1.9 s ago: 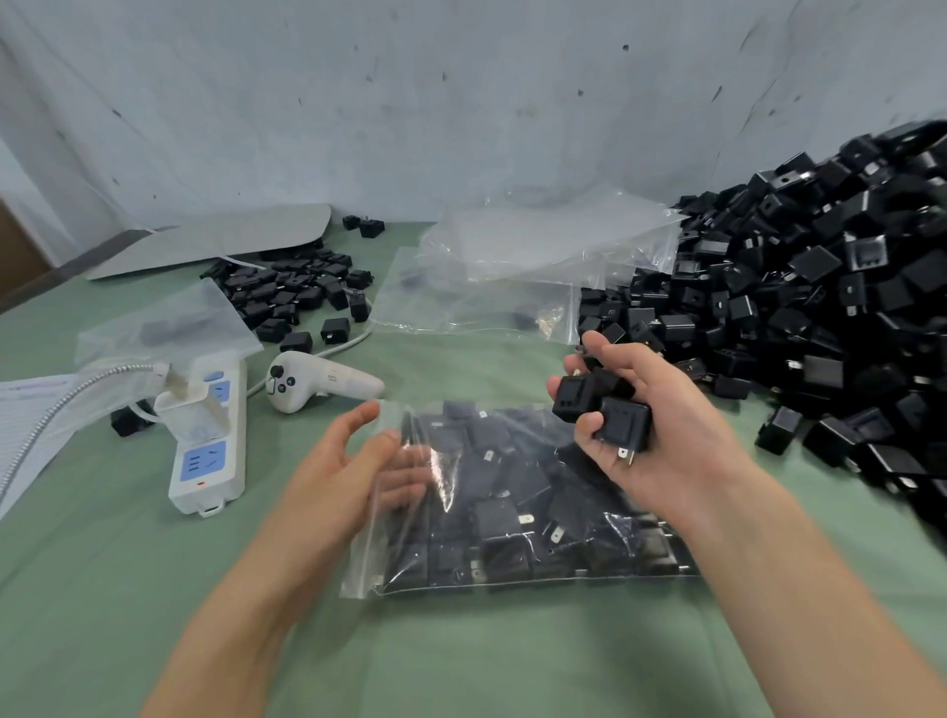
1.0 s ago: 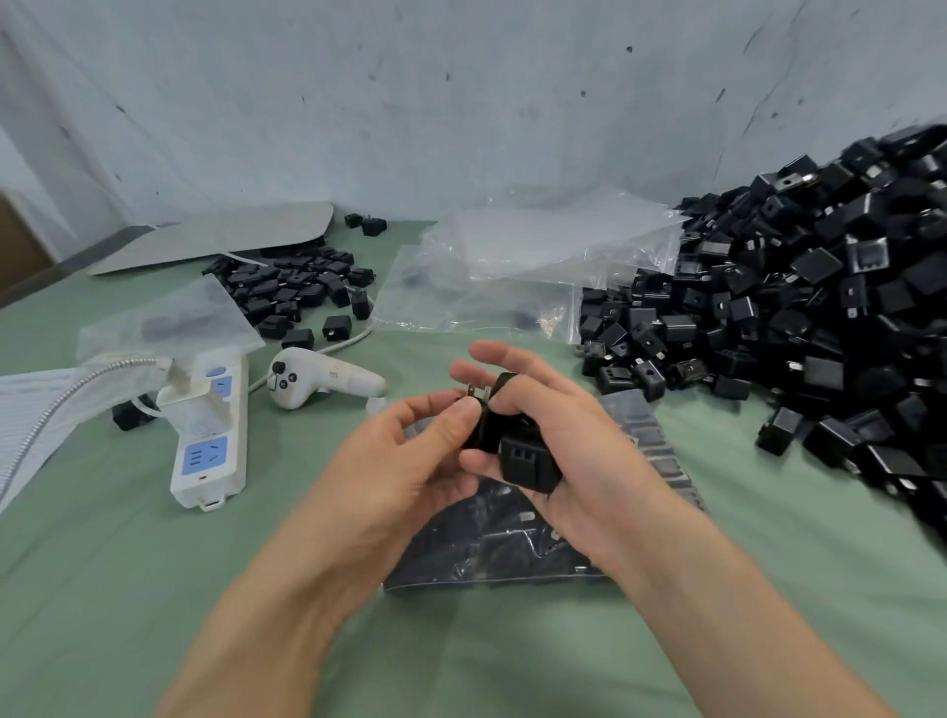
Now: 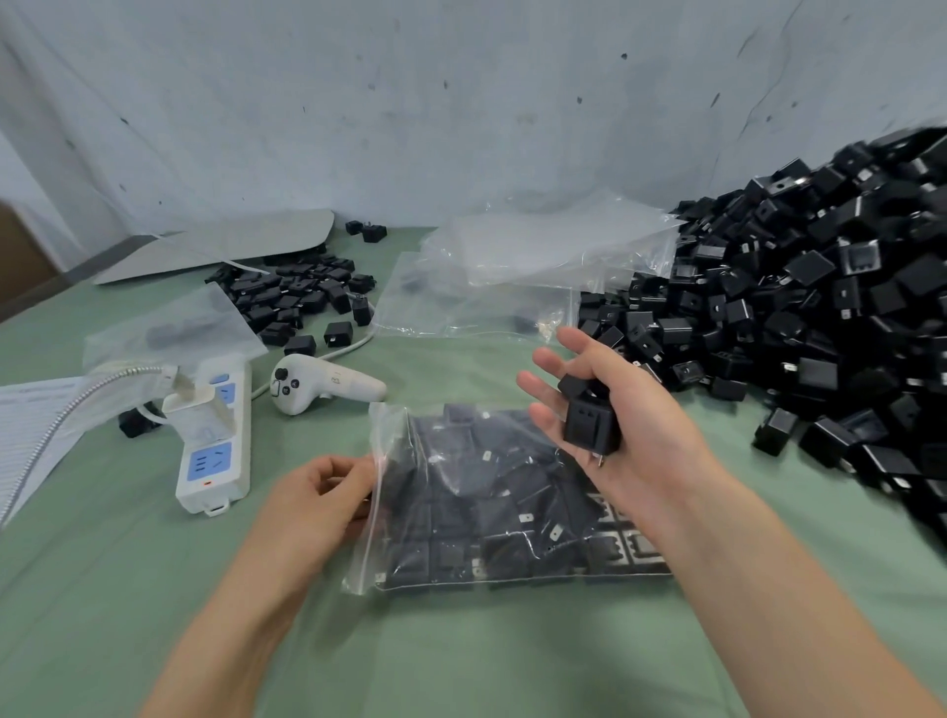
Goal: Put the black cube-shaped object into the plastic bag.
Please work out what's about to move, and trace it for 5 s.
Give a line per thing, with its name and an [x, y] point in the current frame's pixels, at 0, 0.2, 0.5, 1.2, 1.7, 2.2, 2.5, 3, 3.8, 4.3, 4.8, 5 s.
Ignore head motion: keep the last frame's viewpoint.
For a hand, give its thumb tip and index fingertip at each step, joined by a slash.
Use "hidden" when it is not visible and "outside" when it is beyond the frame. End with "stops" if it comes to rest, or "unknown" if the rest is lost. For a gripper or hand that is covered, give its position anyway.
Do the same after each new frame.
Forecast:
black cube charger: [590, 426] [597, 424] [599, 422] [599, 422] [568, 429] [499, 454] [298, 470] hidden hidden hidden hidden hidden
black cube charger: [583, 389] [588, 387] [591, 385] [591, 386] [557, 395] [513, 404] [579, 384] [578, 390] [587, 389] [581, 392] [528, 380] [459, 399]
left hand: [377, 454]/[385, 478] [393, 455]/[413, 487] [419, 470]/[419, 482] [380, 469]/[385, 488] [350, 409]/[358, 393] [524, 452]/[504, 416] [290, 446]/[301, 434] [404, 455]/[403, 464] [386, 455]/[394, 473] [383, 447]/[398, 466] [332, 398]/[353, 394] [433, 401]/[459, 393]
right hand: [559, 371]/[550, 336] [566, 367]/[556, 335] [570, 366]/[561, 335] [568, 370]/[561, 338] [539, 372]/[530, 349] [495, 373]/[493, 345] [562, 351]/[560, 327] [561, 358]/[561, 334] [570, 357]/[569, 334] [564, 361]/[560, 338] [530, 346]/[495, 343] [471, 363]/[444, 361]

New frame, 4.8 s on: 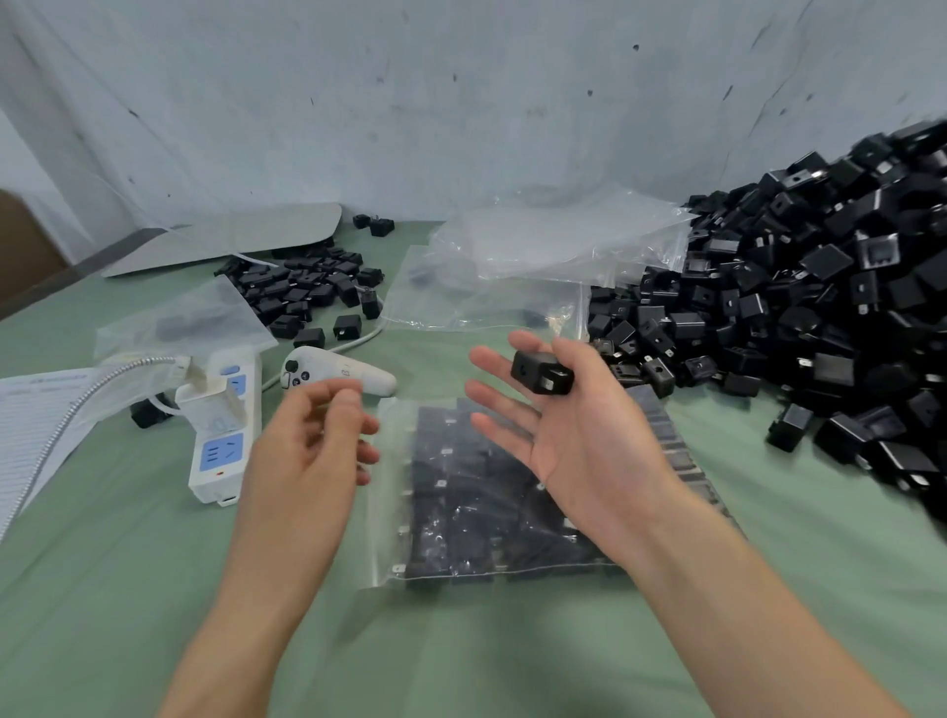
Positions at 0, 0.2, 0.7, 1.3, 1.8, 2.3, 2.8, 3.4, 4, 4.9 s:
black cube charger: [542, 373] [474, 390] [320, 448] hidden hidden hidden hidden hidden hidden hidden
left hand: [345, 389]/[366, 386] [449, 392]/[473, 385] [321, 460]/[320, 431] [389, 520]/[411, 480] [396, 493]/[394, 506] [395, 485]/[390, 512] [369, 463]/[388, 483] [376, 406]/[376, 432] [390, 397]/[396, 428] [395, 400]/[392, 432]
right hand: [544, 339]/[508, 336] [485, 354]/[457, 353] [528, 339]/[511, 311] [540, 346]/[528, 313] [543, 346]/[531, 314] [524, 394]/[516, 365] [502, 407]/[488, 382] [472, 437]/[469, 400] stops

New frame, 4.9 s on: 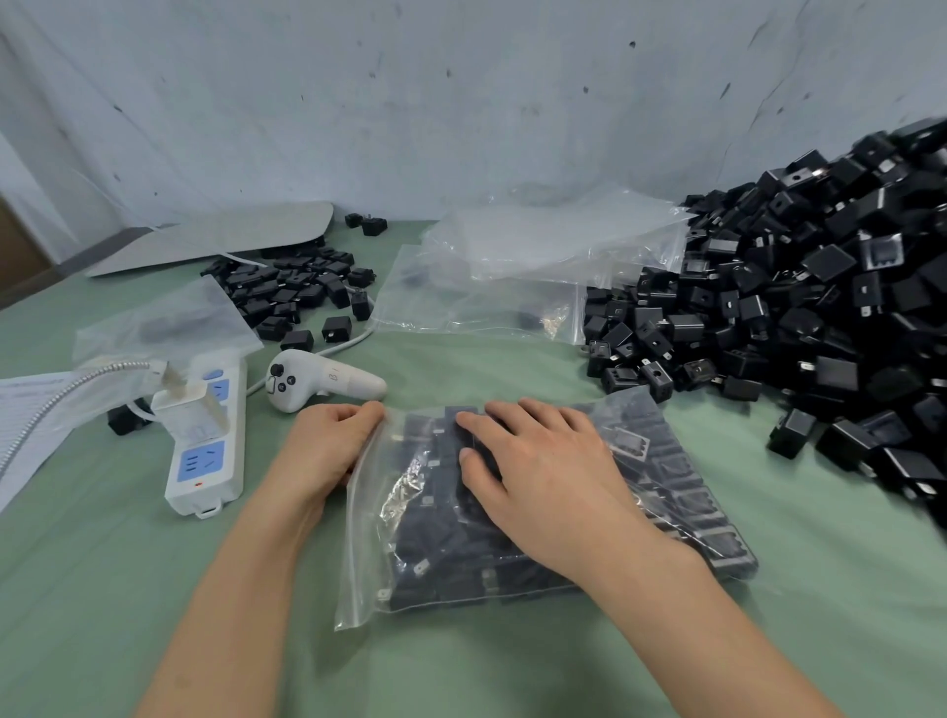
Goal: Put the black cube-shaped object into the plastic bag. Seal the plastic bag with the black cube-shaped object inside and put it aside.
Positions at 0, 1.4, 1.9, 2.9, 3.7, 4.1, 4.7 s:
left hand: [385, 405]/[381, 439] [379, 427]/[369, 467] [380, 441]/[362, 482] [379, 456]/[361, 503] [377, 478]/[361, 522] [373, 485]/[359, 535] [371, 498]/[363, 546]

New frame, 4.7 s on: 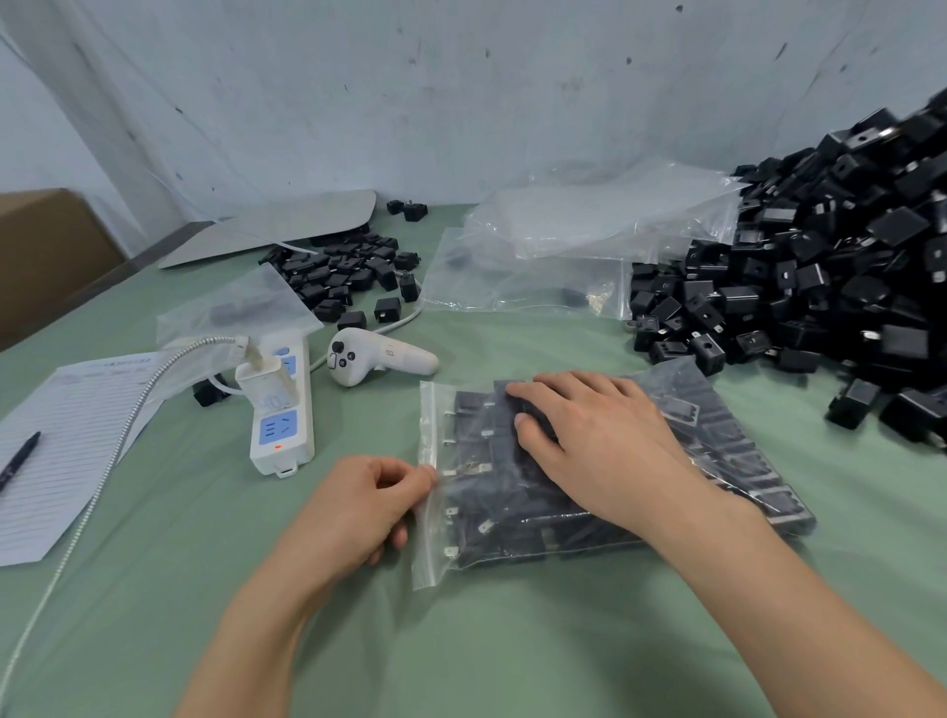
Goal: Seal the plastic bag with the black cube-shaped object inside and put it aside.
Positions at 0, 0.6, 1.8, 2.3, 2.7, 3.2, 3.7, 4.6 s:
left hand: [432, 461]/[426, 504] [434, 473]/[421, 518] [434, 504]/[417, 546] [440, 519]/[413, 566] [439, 540]/[412, 585] [444, 563]/[410, 609] [448, 586]/[427, 623] [431, 584]/[416, 644]
right hand: [522, 409]/[510, 377] [522, 409]/[508, 378] [523, 409]/[509, 381] [525, 409]/[510, 381] [525, 412]/[508, 384] [527, 412]/[508, 385] [528, 413]/[509, 385] [459, 602]/[450, 550]

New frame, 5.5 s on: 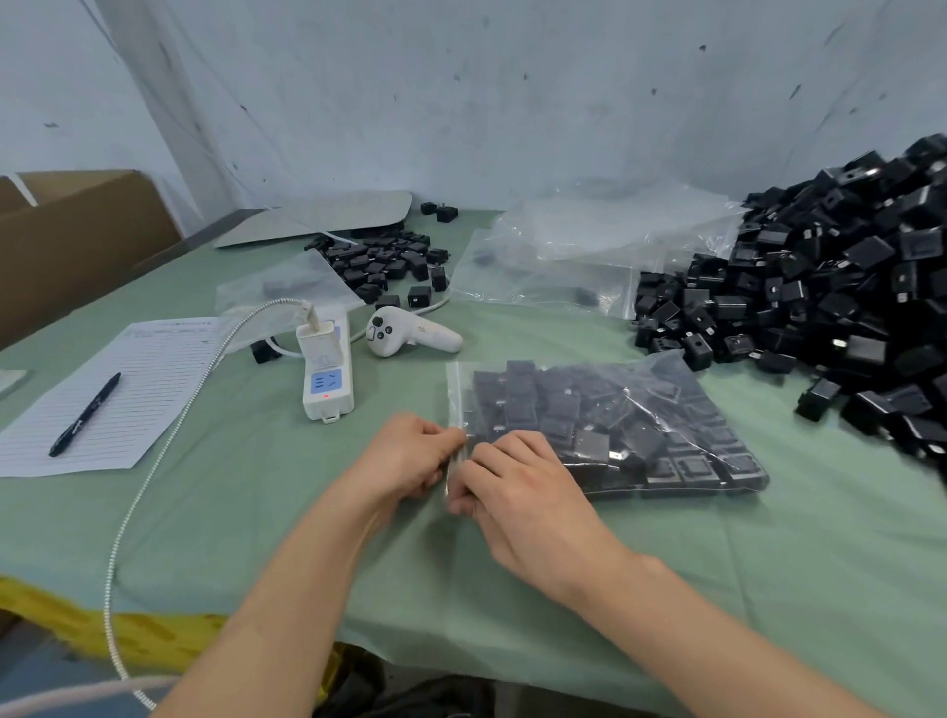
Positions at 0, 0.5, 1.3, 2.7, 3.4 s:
clear zip bag filled with black chargers: [599, 428] [610, 411] [606, 410] [546, 417] [550, 424]
left hand: [462, 437]/[451, 456] [455, 383]/[442, 401] [461, 380]/[456, 400] [456, 399]/[441, 427] [457, 487]/[436, 534]
right hand: [472, 497]/[462, 499] [472, 502]/[461, 510] [488, 379]/[471, 368] [457, 354]/[465, 368] [457, 355]/[466, 373]

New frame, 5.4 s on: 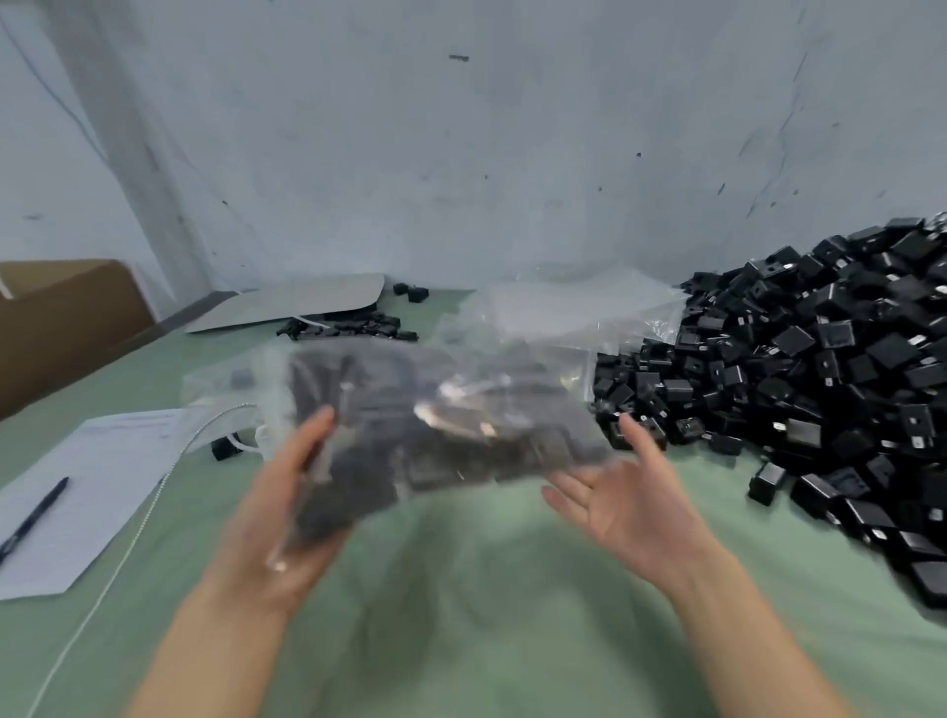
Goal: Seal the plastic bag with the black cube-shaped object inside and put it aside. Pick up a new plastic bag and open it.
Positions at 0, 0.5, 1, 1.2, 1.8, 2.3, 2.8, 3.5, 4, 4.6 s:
clear zip bag filled with black chargers: [436, 426] [284, 417] [205, 412] stops
empty clear zip bag: [229, 382] [229, 382] [265, 347] [251, 348] [343, 227] [557, 525] [618, 535] [659, 605] [732, 567] [671, 577]
handful of black chargers: hidden hidden hidden hidden hidden hidden hidden [639, 436] [654, 409] [582, 374]
right hand: [610, 420]/[554, 435] [545, 444]/[532, 426] [543, 447]/[530, 430] [544, 447]/[530, 429] [607, 403]/[616, 369] [612, 477]/[600, 410] [687, 565]/[697, 562] [653, 544]/[642, 525] [605, 486]/[637, 519] [647, 444]/[653, 475]

